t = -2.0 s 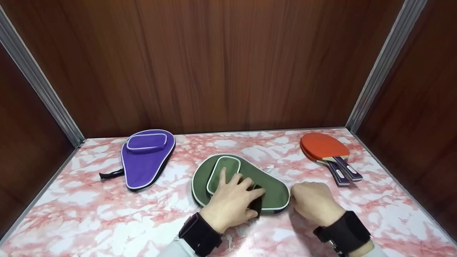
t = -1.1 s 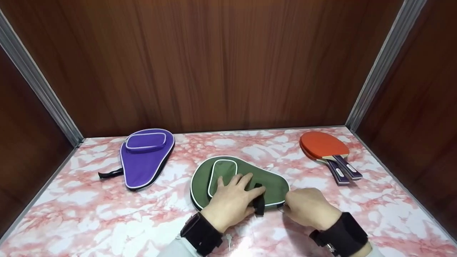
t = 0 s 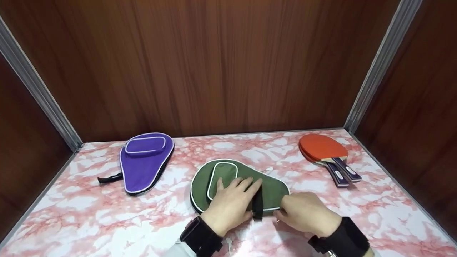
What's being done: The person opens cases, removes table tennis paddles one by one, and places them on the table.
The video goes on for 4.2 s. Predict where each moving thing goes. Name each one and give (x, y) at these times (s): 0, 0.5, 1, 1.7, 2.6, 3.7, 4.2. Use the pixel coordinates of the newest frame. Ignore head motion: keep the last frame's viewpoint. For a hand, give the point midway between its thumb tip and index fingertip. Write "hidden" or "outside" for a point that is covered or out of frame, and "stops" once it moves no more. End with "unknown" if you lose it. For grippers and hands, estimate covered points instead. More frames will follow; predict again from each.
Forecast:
left hand: (259, 194) (258, 196) (254, 199) (250, 196) (264, 192) (256, 183) (243, 180)
right hand: (286, 213) (290, 201) (282, 183) (278, 170) (285, 169) (286, 171) (276, 178)

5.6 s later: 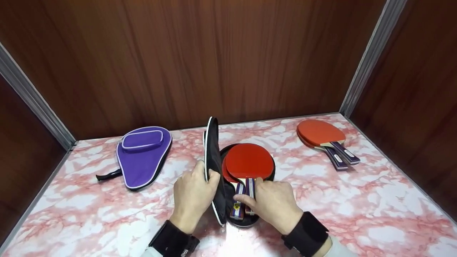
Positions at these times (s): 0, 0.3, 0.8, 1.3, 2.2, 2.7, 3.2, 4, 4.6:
red paddle with striped handle: (249, 168) (249, 168) (250, 168) (248, 168) (261, 153) (273, 144) (273, 147) (272, 149) (270, 152)
left hand: (212, 172) (212, 172) (216, 175) (220, 177) (210, 179) (213, 179) stops
right hand: (251, 193) (256, 196) (267, 193) (266, 186) (276, 170) (285, 161) (286, 165) (285, 171) (272, 170)

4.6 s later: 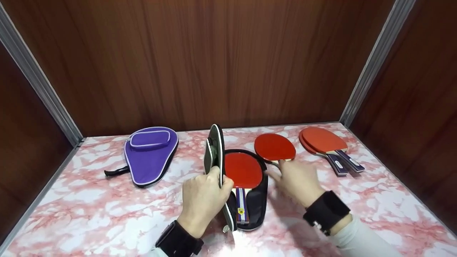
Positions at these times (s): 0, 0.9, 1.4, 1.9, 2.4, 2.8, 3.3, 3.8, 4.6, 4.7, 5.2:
red paddle with striped handle: (241, 178) (242, 177) (242, 176) (242, 176) (239, 176) (240, 175) (241, 171) (256, 156) (281, 147) stops
right hand: (277, 172) (245, 200) (244, 202) (244, 200) (246, 200) (250, 199) (257, 189) (273, 174) (296, 164) stops

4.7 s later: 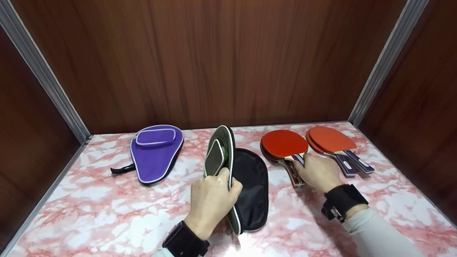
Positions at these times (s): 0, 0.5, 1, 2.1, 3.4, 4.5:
green paddle case: (233, 181) (233, 180) (234, 180) (239, 179) (242, 182) (236, 166)
left hand: (231, 179) (231, 180) (231, 180) (250, 177) (268, 203) (255, 195)
right hand: (303, 164) (302, 165) (304, 165) (303, 157) (289, 161) (287, 163)

